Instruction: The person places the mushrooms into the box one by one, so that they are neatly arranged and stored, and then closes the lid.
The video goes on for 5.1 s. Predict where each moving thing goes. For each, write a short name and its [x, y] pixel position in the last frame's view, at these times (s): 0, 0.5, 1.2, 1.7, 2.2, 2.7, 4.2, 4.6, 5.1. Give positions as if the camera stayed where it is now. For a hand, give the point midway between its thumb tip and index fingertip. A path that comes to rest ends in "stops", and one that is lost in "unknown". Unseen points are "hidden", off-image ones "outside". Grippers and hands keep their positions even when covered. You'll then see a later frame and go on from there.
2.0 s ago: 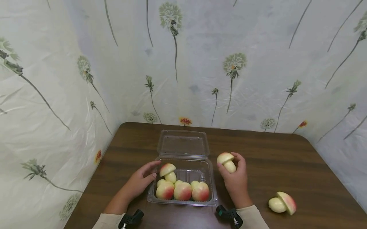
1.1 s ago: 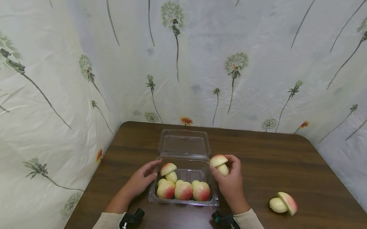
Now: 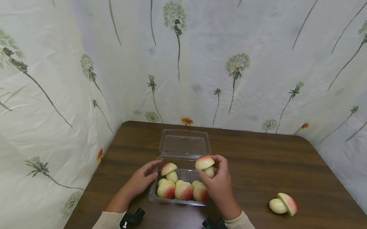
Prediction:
cream toy mushroom with red cap: [205, 165] [195, 164] [188, 166] [185, 169] stops
right hand: [210, 162] [201, 159] [193, 162] [191, 162] [193, 160] [197, 159] [206, 157] [228, 160] [236, 167]

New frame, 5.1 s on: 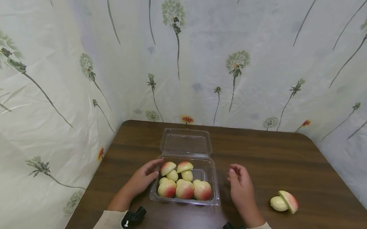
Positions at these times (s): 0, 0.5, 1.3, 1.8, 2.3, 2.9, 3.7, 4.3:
cream toy mushroom with red cap: [284, 202] [284, 202] [284, 202] [284, 202] [284, 202] [284, 202] [280, 194] [275, 191]
right hand: [236, 165] [244, 171] [263, 173] [274, 175] [284, 178] [283, 181] [276, 184] [271, 182]

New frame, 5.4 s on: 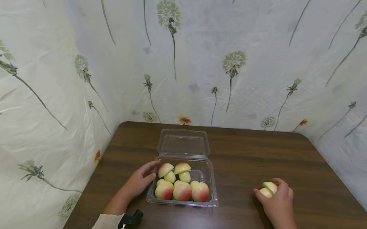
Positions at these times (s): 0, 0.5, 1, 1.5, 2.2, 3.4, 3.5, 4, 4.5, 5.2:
cream toy mushroom with red cap: [268, 190] [268, 189] [266, 188] [262, 187] [257, 187] [243, 186] [242, 186] [238, 185] [235, 182] [231, 179]
right hand: [269, 181] [268, 180] [267, 180] [263, 179] [257, 178] [244, 177] [243, 177] [239, 178] [236, 176] [232, 173]

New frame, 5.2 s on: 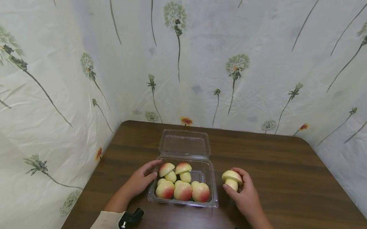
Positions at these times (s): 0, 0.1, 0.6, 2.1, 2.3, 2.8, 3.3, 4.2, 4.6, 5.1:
cream toy mushroom with red cap: [232, 180] [231, 180] [228, 178] [217, 171] [216, 171] [211, 169] [207, 168] [203, 168] stops
right hand: [233, 174] [233, 174] [230, 172] [220, 167] [218, 167] [214, 164] [209, 163] [205, 164] stops

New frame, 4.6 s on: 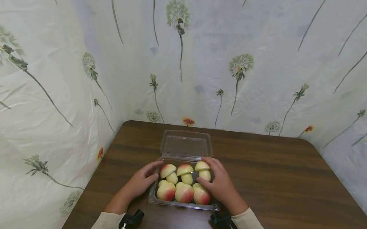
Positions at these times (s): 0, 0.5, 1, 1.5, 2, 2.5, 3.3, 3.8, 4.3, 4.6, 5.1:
right hand: [205, 166] [205, 167] [205, 168] [214, 161] [216, 164] [216, 167] [226, 158] [228, 152] [225, 151] [224, 149] [226, 146]

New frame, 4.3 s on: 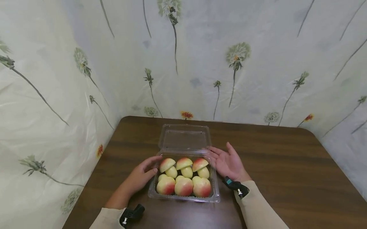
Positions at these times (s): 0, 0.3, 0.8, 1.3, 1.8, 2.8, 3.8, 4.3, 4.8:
clear plastic box with hinged lid: [184, 165] [184, 163] [185, 160] [186, 164] [183, 175] [184, 174] [181, 167] [181, 168] hidden
left hand: [168, 162] [168, 161] [168, 161] [169, 162] [159, 158] [159, 189] [159, 184] [158, 186] unknown
right hand: [223, 144] [223, 142] [225, 139] [226, 142] [226, 148] [223, 155] [216, 194] [217, 194] unknown

